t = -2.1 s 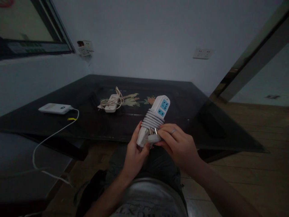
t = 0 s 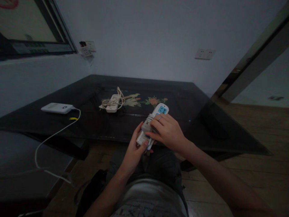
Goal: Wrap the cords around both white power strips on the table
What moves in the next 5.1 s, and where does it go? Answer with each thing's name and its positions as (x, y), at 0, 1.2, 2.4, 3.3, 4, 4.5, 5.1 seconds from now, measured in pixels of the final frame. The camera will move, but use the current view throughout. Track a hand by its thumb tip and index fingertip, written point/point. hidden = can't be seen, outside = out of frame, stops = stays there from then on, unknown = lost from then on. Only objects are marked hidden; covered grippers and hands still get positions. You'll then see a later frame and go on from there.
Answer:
white power strip with blue sockets: (151, 125) (153, 123) (151, 126) (153, 134) (147, 138) stops
left hand: (148, 140)/(142, 124) (149, 143)/(142, 123) (143, 141)/(138, 125) (125, 117)/(140, 116) (139, 122)/(146, 120) (142, 125)/(148, 124) (142, 121)/(148, 120)
right hand: (145, 132)/(151, 126) (149, 138)/(153, 129) (153, 141)/(162, 123) (163, 152)/(163, 136) (151, 156)/(156, 142) (152, 158)/(157, 144) (150, 155)/(160, 136)

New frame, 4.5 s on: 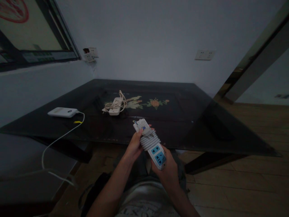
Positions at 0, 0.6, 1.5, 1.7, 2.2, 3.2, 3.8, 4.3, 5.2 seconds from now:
white power strip with blue sockets: (150, 142) (151, 141) (155, 144) (154, 144) (155, 143) (182, 119) (186, 110) stops
left hand: (144, 128)/(150, 126) (145, 123)/(150, 122) (151, 127)/(152, 124) (151, 127)/(152, 125) (144, 127)/(152, 126) (161, 134)/(159, 128) (161, 139)/(164, 138) stops
right hand: (155, 160)/(159, 146) (153, 158)/(162, 138) (154, 158)/(160, 140) (153, 158)/(159, 141) (153, 158)/(160, 141) (182, 129)/(190, 118) (186, 112)/(190, 108) (186, 114)/(190, 109) (185, 118)/(190, 108)

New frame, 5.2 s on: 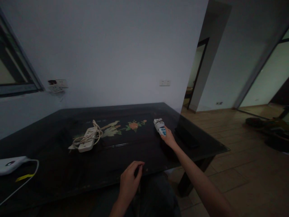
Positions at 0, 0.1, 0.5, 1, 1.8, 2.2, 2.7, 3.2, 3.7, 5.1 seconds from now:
white power strip with cream cord: (88, 139) (88, 139) (88, 139) (88, 139) (88, 139) (88, 138) (89, 139) (126, 153) (134, 159) (135, 158)
left hand: (141, 166)/(145, 165) (141, 166)/(145, 165) (141, 166)/(145, 165) (119, 153)/(121, 146) (91, 144)/(77, 137) (91, 147)/(81, 147) (91, 146)/(82, 146) (122, 168)/(116, 159) (139, 180)/(129, 171) (124, 168)/(121, 159)
right hand: (162, 135)/(164, 126) (161, 135)/(164, 126) (161, 137)/(164, 126) (160, 144)/(162, 134) (156, 153)/(155, 146) (156, 153)/(154, 147) (156, 154)/(154, 150) (156, 153)/(155, 147) (146, 171)/(151, 153) (137, 180)/(130, 175)

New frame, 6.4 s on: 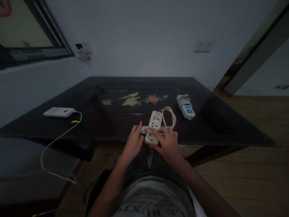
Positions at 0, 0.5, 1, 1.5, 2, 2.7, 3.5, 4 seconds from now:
left hand: (141, 135)/(143, 121) (141, 133)/(143, 123) (141, 130)/(144, 125) (145, 133)/(147, 128) (148, 126)/(147, 129) (147, 124)/(146, 127) (143, 132)/(145, 131) (153, 136)/(151, 143)
right hand: (150, 144)/(151, 130) (152, 129)/(151, 128) (150, 130)/(149, 128) (150, 129)/(152, 130) (149, 130)/(151, 132) (150, 134)/(150, 134) (185, 132)/(183, 129) (196, 133)/(186, 132)

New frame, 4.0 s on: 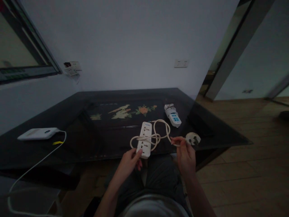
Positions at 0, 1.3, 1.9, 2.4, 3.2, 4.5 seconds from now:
left hand: (143, 149)/(142, 156) (153, 135)/(155, 130) (158, 129)/(165, 124) (157, 150)/(161, 147) (166, 160)/(163, 145) (151, 122)/(153, 120)
right hand: (181, 140)/(173, 141) (167, 131)/(164, 129) (163, 133)/(162, 125) (160, 127)/(160, 129) stops

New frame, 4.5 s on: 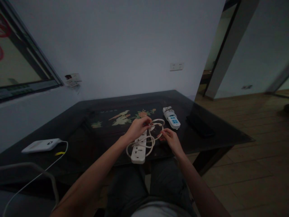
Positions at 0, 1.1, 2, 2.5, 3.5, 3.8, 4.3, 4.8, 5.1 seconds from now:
white power strip with cream cord: (140, 146) (140, 146) (141, 147) (141, 145) (142, 139) (142, 139) (142, 140) (133, 149) (133, 152)
left hand: (150, 127)/(152, 124) (148, 135)/(158, 132) (154, 131)/(154, 129) (153, 127)/(155, 125) (139, 107)/(140, 108) (136, 106)/(137, 107) (123, 106)/(120, 102) (120, 100)/(116, 95) (114, 98)/(113, 92)
right hand: (161, 131)/(161, 134) (159, 129)/(159, 131) (159, 128)/(159, 132) (158, 128)/(157, 131) (158, 129)/(158, 132) (158, 129)/(158, 131) (158, 130)/(157, 128) (137, 133)/(135, 123) (140, 135)/(138, 129)

